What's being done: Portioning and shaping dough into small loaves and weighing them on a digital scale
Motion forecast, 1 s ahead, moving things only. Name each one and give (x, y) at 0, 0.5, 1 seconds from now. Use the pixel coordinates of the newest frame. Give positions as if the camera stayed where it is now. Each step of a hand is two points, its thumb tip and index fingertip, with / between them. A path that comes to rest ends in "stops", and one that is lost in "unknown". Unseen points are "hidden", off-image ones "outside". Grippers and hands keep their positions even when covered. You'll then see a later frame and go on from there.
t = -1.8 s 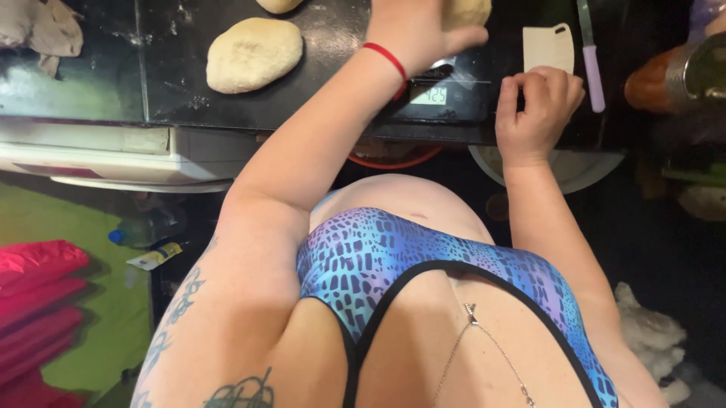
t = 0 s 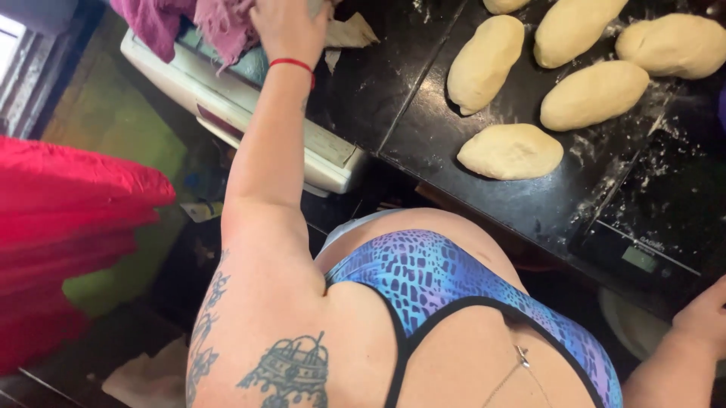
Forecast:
grey-beige rag: (340, 29) (345, 9) (355, 13)
left hand: outside (312, 6)/outside (323, 16)/(329, 6)

